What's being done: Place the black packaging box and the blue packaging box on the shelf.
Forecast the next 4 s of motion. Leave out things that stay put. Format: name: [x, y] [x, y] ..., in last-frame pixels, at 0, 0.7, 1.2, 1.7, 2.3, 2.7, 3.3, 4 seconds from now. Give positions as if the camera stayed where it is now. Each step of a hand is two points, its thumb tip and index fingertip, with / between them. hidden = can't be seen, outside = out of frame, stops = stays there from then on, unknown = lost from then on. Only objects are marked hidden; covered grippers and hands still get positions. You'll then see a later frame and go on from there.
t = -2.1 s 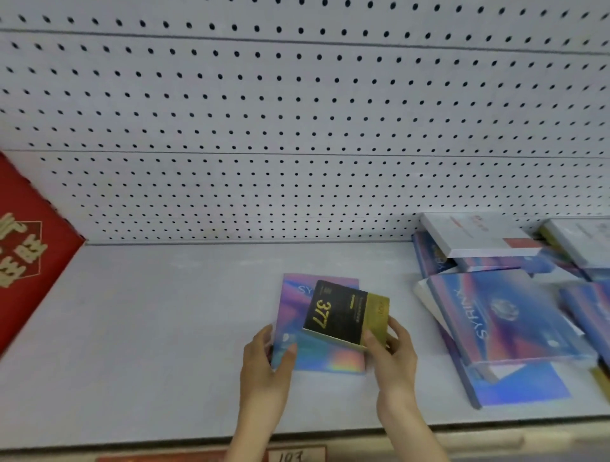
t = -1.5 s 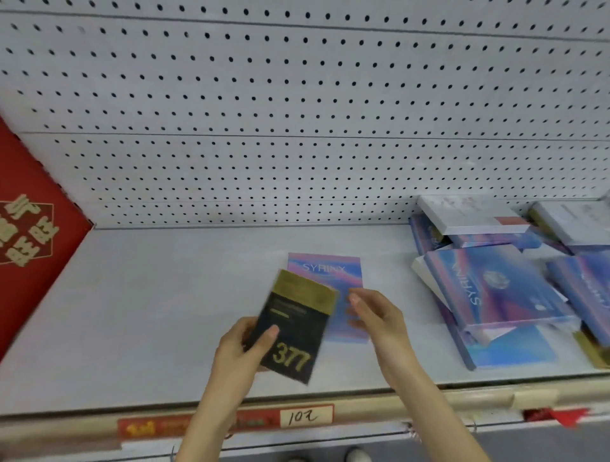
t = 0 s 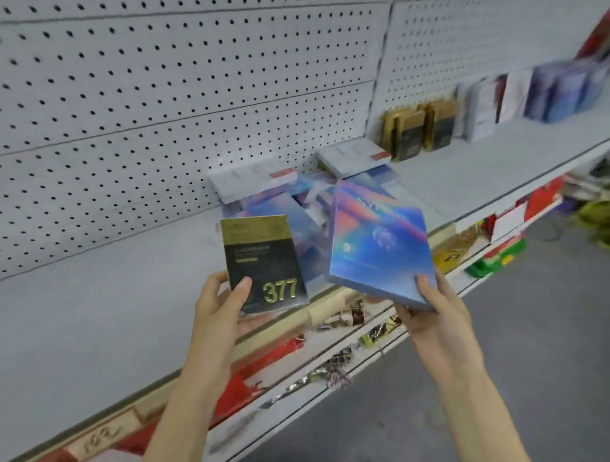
black and gold 377 box: [264, 264] [522, 228] [506, 178] [481, 158] [416, 140] [405, 143] [401, 147] [401, 147]
blue holographic SYRINX box: [381, 243] outside [594, 163] [550, 131] [503, 123] [497, 117] [498, 116] [598, 107]
left hand: [247, 279]/[249, 275] [516, 243]/[515, 231] [511, 190]/[500, 182] [489, 168]/[477, 160] [419, 150]/[413, 144] [409, 149]/[398, 149] [405, 149]/[392, 146] [574, 129]/[559, 133]
right hand: [413, 279]/[409, 254] outside outside/[586, 177] [554, 143]/[546, 134] [512, 136]/[501, 133] [510, 128]/[495, 128] [511, 124]/[494, 130] [597, 126]/[591, 117]

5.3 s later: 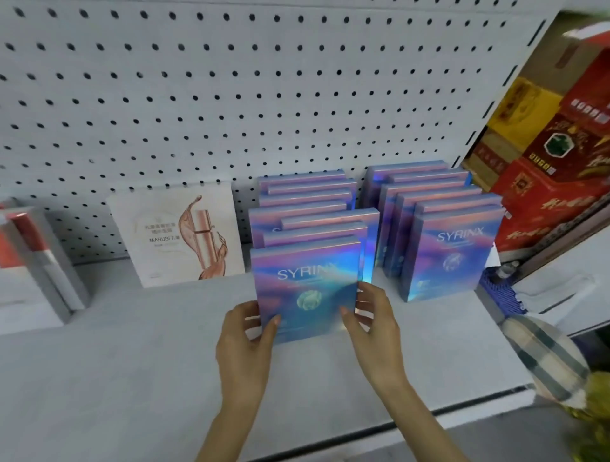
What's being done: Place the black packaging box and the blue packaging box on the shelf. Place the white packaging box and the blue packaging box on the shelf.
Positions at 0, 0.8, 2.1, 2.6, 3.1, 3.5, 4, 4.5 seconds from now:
blue holographic SYRINX box: [308, 293] [327, 276] stops
left hand: [276, 316]/[261, 306] outside unknown
right hand: [341, 308]/[354, 284] outside unknown

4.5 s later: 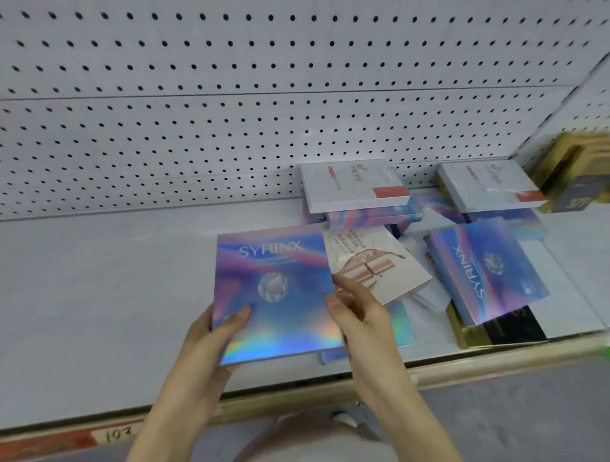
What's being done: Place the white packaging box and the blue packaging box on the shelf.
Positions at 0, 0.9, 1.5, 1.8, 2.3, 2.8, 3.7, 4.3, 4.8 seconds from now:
blue holographic SYRINX box: [274, 291] [445, 332] [592, 419] outside outside outside outside outside outside
white Marubi box with rose-gold bottle picture: [372, 264] [345, 271] [469, 358] outside outside outside outside outside outside
left hand: [256, 313]/[257, 297] [312, 262]/[309, 252] [416, 416]/[388, 361] outside/[569, 429] outside outside outside outside outside
right hand: [326, 297]/[324, 278] [471, 362]/[461, 341] outside/[597, 428] outside outside outside outside outside outside

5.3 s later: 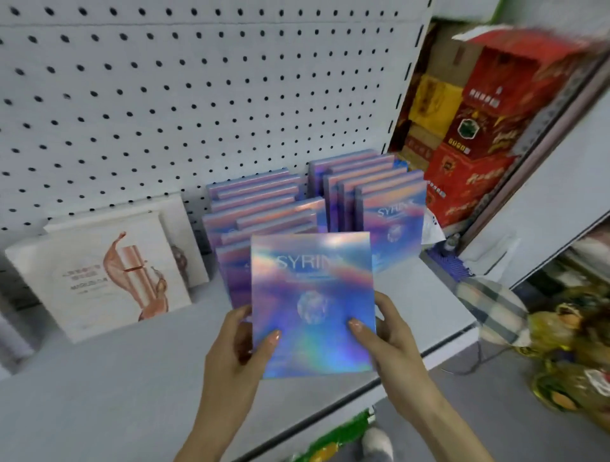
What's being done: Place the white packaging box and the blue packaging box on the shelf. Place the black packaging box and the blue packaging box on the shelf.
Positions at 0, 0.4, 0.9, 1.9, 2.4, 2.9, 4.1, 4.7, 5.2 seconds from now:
blue holographic SYRINX box: [313, 304] [405, 265] [405, 237] [390, 261] stops
left hand: [286, 334]/[267, 309] [384, 301]/[381, 281] [398, 274]/[378, 237] outside unknown
right hand: [347, 323]/[348, 296] [432, 270]/[433, 246] [421, 246]/[435, 221] outside unknown

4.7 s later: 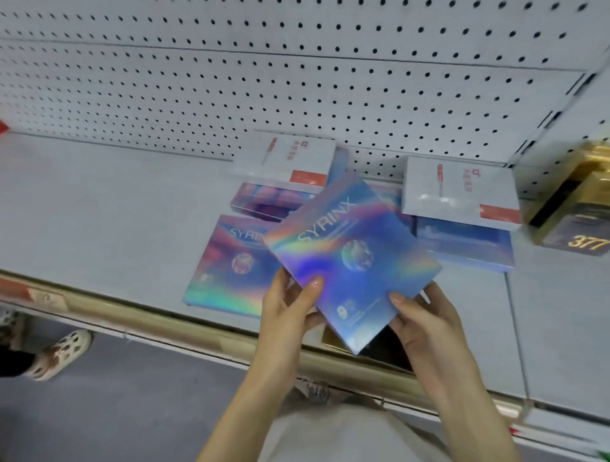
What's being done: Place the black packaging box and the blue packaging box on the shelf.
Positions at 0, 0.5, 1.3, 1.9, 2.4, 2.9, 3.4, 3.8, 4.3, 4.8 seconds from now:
blue holographic SYRINX box: [353, 259] [216, 285] [209, 296] [343, 314] [527, 354] [588, 325] outside outside outside outside
black and gold 377 box: [379, 349] [379, 349] [371, 329] [540, 331] outside outside outside outside stops
left hand: [325, 279]/[316, 259] [189, 294]/[199, 271] [186, 298]/[190, 283] [318, 315]/[321, 289] [566, 398]/[548, 364] outside outside outside outside outside
right hand: [391, 297]/[394, 264] [253, 303]/[268, 284] [360, 323]/[386, 298] [579, 344]/[568, 321] outside outside outside outside outside outside

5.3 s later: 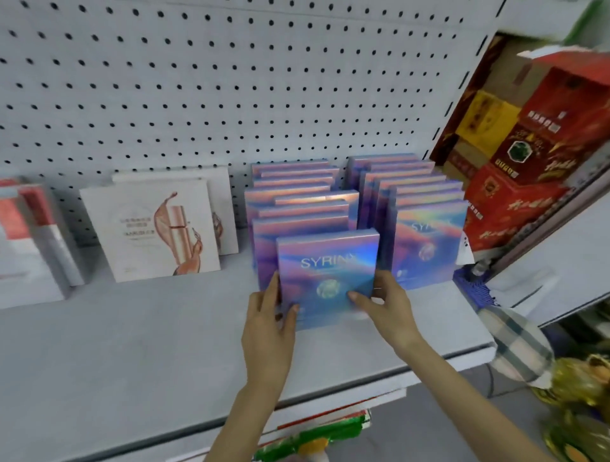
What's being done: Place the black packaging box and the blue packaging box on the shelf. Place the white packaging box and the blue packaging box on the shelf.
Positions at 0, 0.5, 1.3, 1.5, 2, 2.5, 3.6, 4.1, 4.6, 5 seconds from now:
blue holographic SYRINX box: [328, 282] [311, 270] [326, 241] [326, 241] hidden hidden hidden hidden hidden hidden
left hand: [295, 302]/[276, 268] [293, 301]/[290, 256] outside outside unknown
right hand: [349, 294]/[362, 282] [343, 282]/[368, 287] outside outside outside unknown

